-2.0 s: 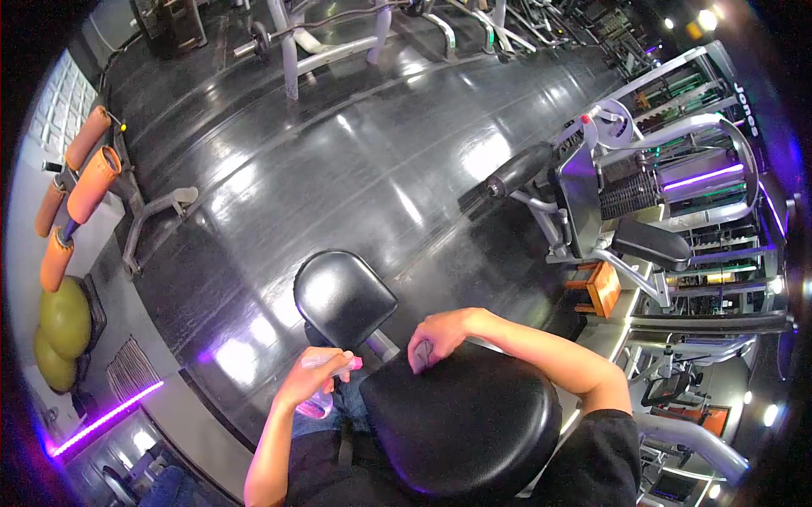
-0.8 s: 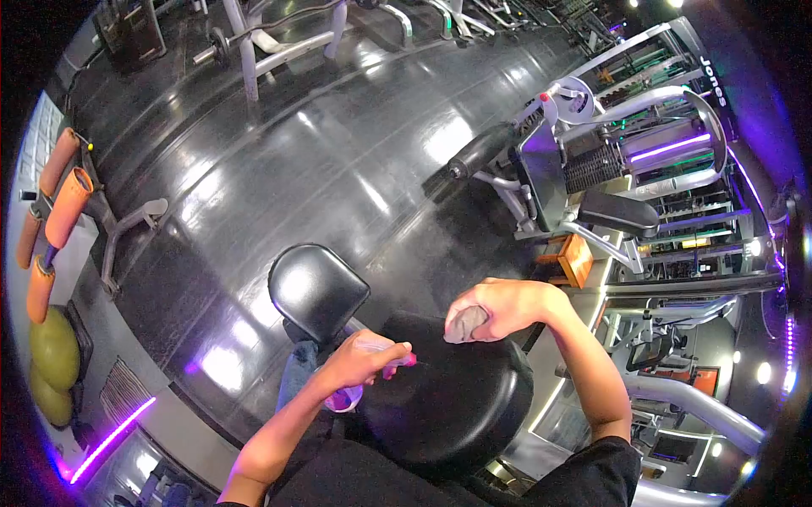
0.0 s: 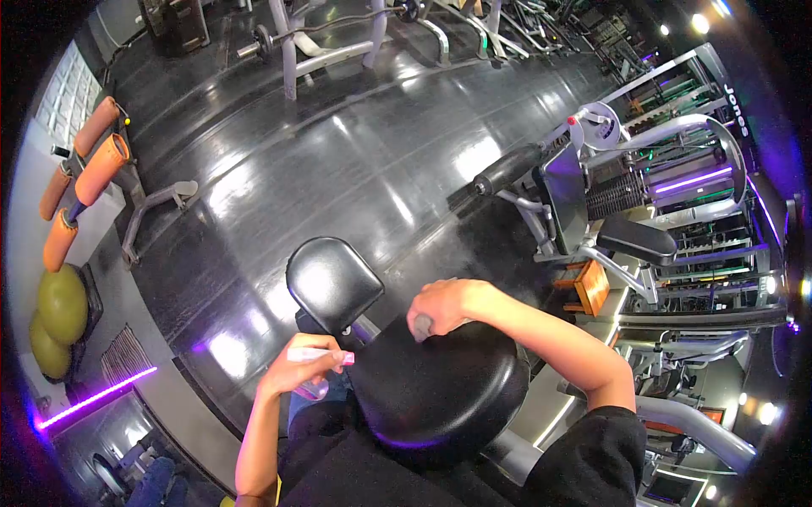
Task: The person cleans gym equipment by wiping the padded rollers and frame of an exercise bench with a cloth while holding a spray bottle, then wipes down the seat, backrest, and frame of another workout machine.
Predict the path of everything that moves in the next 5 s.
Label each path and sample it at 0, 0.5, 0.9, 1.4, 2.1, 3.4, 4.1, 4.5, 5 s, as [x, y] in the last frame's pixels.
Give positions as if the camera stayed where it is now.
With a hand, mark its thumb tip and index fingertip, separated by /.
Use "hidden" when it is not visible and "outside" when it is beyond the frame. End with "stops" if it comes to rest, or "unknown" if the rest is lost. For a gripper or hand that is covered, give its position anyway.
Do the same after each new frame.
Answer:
clear spray bottle with pink nozzle: [313, 375] [334, 373] [338, 367] [334, 374] [303, 390] [310, 393] [304, 382] [289, 374] [292, 368]
grey cleaning cloth: [421, 326] [461, 332] [442, 362] [465, 354] [484, 353] [463, 367] [412, 351] [425, 350] [417, 356]
left hand: [342, 351]/[341, 361] [360, 375]/[356, 370] [366, 374]/[360, 366] [361, 372]/[356, 370] [324, 381]/[324, 382] [349, 382]/[341, 387] [341, 362]/[334, 375] [309, 345]/[310, 357] [313, 342]/[313, 353]
right hand: [437, 329]/[420, 331] [476, 338]/[452, 339] [460, 372]/[445, 362] [476, 362]/[473, 348] [485, 375]/[478, 357] [475, 393]/[455, 380] [419, 362]/[406, 348] [434, 362]/[412, 355] [427, 367]/[408, 368]

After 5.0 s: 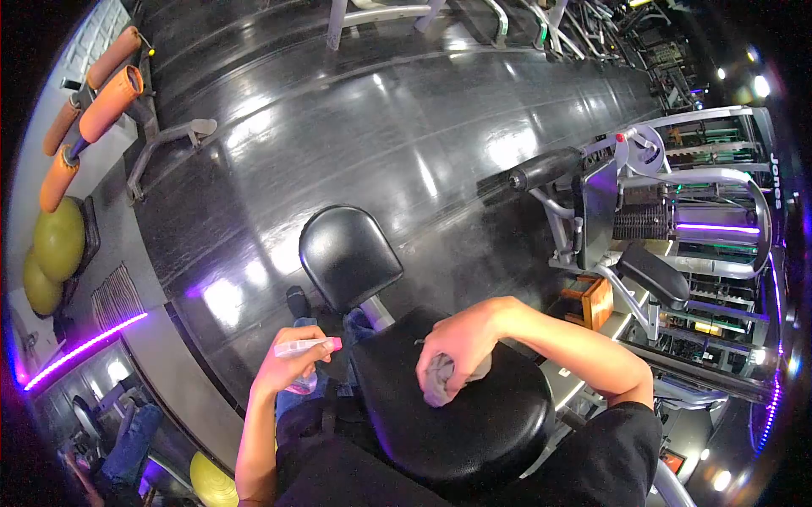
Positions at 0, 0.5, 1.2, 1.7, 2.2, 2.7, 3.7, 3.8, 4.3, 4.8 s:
clear spray bottle with pink nozzle: [302, 368] [332, 373] [305, 365] [313, 360] [320, 363] [313, 359] [299, 364] [296, 365] [292, 374] [305, 384]
grey cleaning cloth: [444, 378] [412, 331] [416, 330] [406, 342] [380, 337] [390, 320] [370, 336] [366, 342] [371, 339] [375, 344]
left hand: [330, 343]/[327, 353] [382, 352]/[364, 368] [337, 338]/[332, 354] [343, 333]/[339, 350] [351, 338]/[345, 353] [337, 331]/[335, 347] [319, 331]/[323, 344] [316, 333]/[320, 345] [325, 342]/[324, 355] [341, 348]/[336, 365]
right hand: [455, 394]/[431, 387] [415, 347]/[396, 336] [418, 345]/[404, 341] [410, 357]/[396, 355] [386, 341]/[372, 331] [387, 330]/[372, 319] [370, 347]/[362, 336] [365, 354]/[357, 342] [369, 349]/[361, 334] [375, 355]/[369, 340]

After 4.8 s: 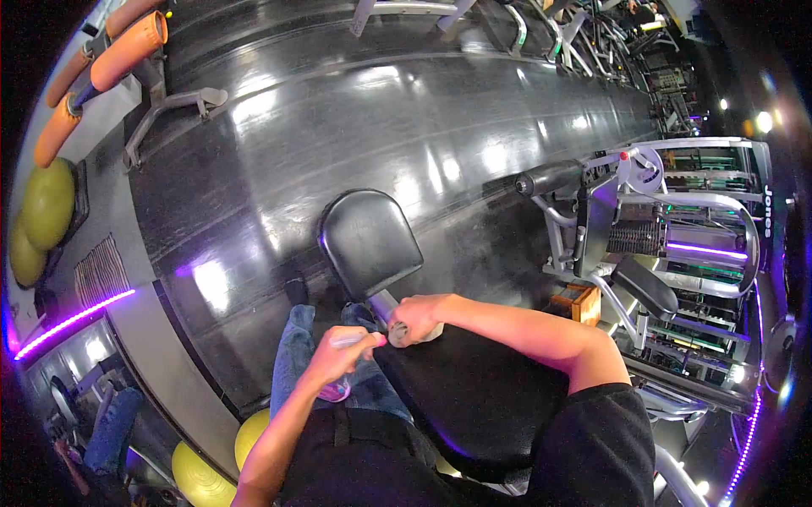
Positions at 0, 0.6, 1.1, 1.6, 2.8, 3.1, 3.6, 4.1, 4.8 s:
clear spray bottle with pink nozzle: [336, 374] [306, 366] [305, 372] [302, 376] [314, 364] [307, 362] [311, 362] [289, 365] [292, 365]
grey cleaning cloth: [403, 333] [406, 337] [426, 338] [462, 352] [522, 415] [522, 406] [513, 398] [421, 370] [407, 349]
left hand: [380, 335]/[370, 354] [334, 328]/[337, 342] [338, 333]/[340, 347] [337, 337]/[336, 352] [366, 332]/[358, 345] [357, 327]/[351, 340] [364, 332]/[355, 346] [332, 331]/[328, 346] [336, 337]/[329, 351]
right hand: [404, 344]/[395, 329] [409, 348]/[396, 336] [429, 349]/[416, 336] [465, 368]/[450, 353] [519, 444]/[513, 436] [502, 434]/[502, 422] [449, 426]/[453, 420] [384, 362]/[395, 352] [363, 352]/[376, 345]

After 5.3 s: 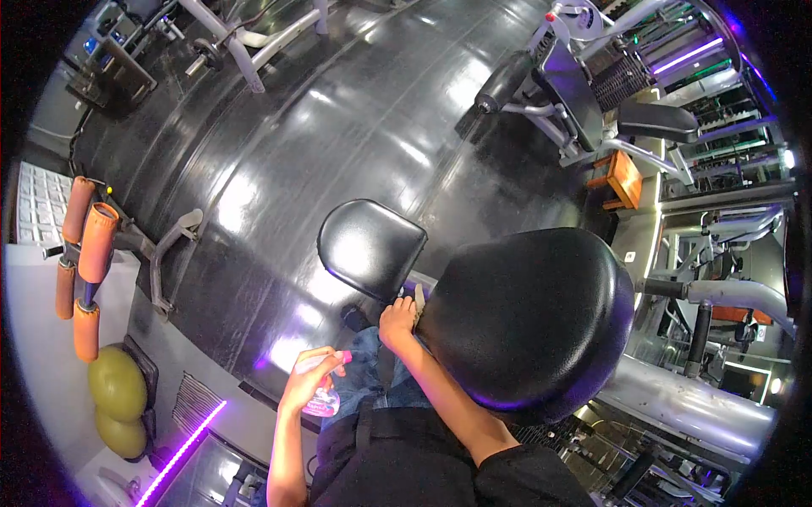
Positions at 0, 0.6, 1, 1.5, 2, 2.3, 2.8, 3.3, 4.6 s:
clear spray bottle with pink nozzle: [321, 390] [331, 389] [335, 394] [388, 397] [399, 407] [374, 443] [356, 445] [353, 433] [349, 419]
grey cleaning cloth: [417, 302] [414, 306] [361, 357] [408, 366] [416, 376] [396, 329] [405, 338] [400, 327] [417, 336]
left hand: [338, 351]/[343, 365] [352, 352]/[355, 366] [351, 355]/[354, 366] [385, 355]/[395, 363] [388, 362]/[401, 370] [361, 408]/[375, 412] [341, 409]/[355, 413] [346, 394]/[360, 402] [346, 374]/[364, 381]
right hand: [388, 309]/[395, 305] [383, 313]/[389, 310] [355, 335]/[357, 325] [415, 345]/[403, 346] [432, 361]/[420, 356] [413, 322]/[402, 315] [429, 332]/[422, 321] [420, 321]/[415, 311] [433, 333]/[425, 323]

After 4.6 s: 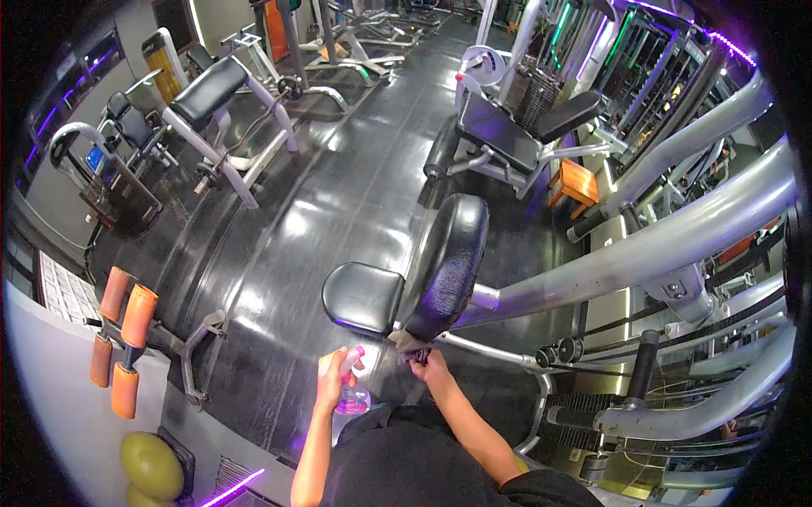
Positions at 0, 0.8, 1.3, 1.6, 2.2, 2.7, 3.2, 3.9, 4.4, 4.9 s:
clear spray bottle with pink nozzle: [351, 389] [356, 383] [356, 374] [353, 365] [370, 309] [397, 268] [410, 250] [417, 251] [423, 211] [430, 201]
grey cleaning cloth: [410, 346] [440, 320] [423, 335] [448, 266] [461, 240] [446, 223] [472, 206] [467, 190] [464, 218] [466, 210]
left hand: [341, 345]/[359, 357] [345, 341]/[362, 352] [344, 333]/[361, 343] [346, 322]/[363, 336] [387, 284]/[384, 295] [428, 257]/[409, 251] [449, 259]/[423, 237] [452, 261]/[430, 239] [450, 219]/[434, 206] [454, 212]/[446, 200]
right hand: [421, 340]/[413, 334] [429, 353]/[423, 332] [431, 352]/[415, 347] [445, 259]/[441, 239] [452, 239]/[450, 219] [447, 229]/[434, 220] [461, 203]/[449, 199] [482, 199]/[462, 193] [464, 221]/[452, 213] [467, 214]/[455, 209]

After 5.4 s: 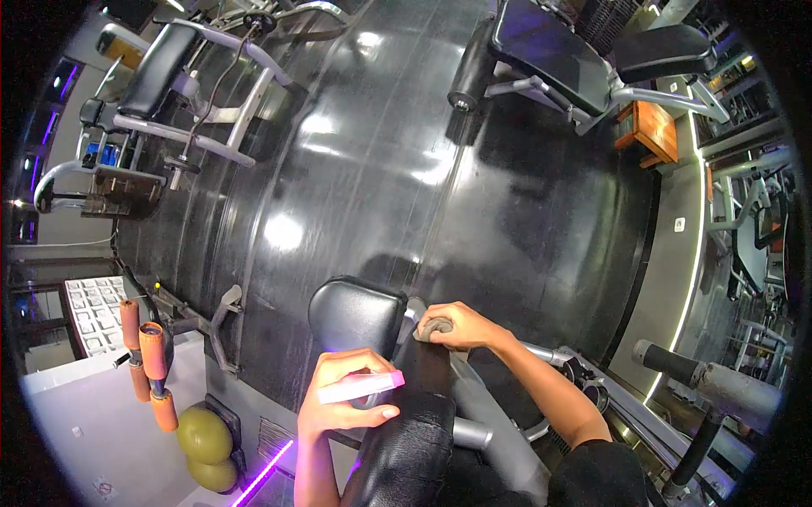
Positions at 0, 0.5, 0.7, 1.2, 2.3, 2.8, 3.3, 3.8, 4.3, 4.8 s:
clear spray bottle with pink nozzle: [360, 388] [368, 376] [369, 375] [369, 375] [332, 452] [323, 466] [320, 471] [316, 473] outside outside
grey cleaning cloth: [434, 330] [441, 321] [438, 315] [446, 316] [487, 326] [445, 329] [461, 363] [462, 379] [440, 461] [436, 474]
left hand: [397, 409]/[390, 378] [401, 392]/[400, 367] [401, 391]/[399, 367] [402, 390]/[399, 366] [371, 478]/[362, 423] [378, 485]/[353, 450] [369, 488]/[348, 446] [365, 466]/[351, 460] outside outside
right hand: [432, 336]/[423, 329] [439, 324]/[431, 321] [426, 314]/[423, 310] [436, 315]/[431, 311] [462, 308]/[456, 315] [446, 310]/[444, 314] [463, 365]/[466, 346] [460, 378]/[463, 361] [427, 458]/[439, 449] [425, 478]/[431, 462]

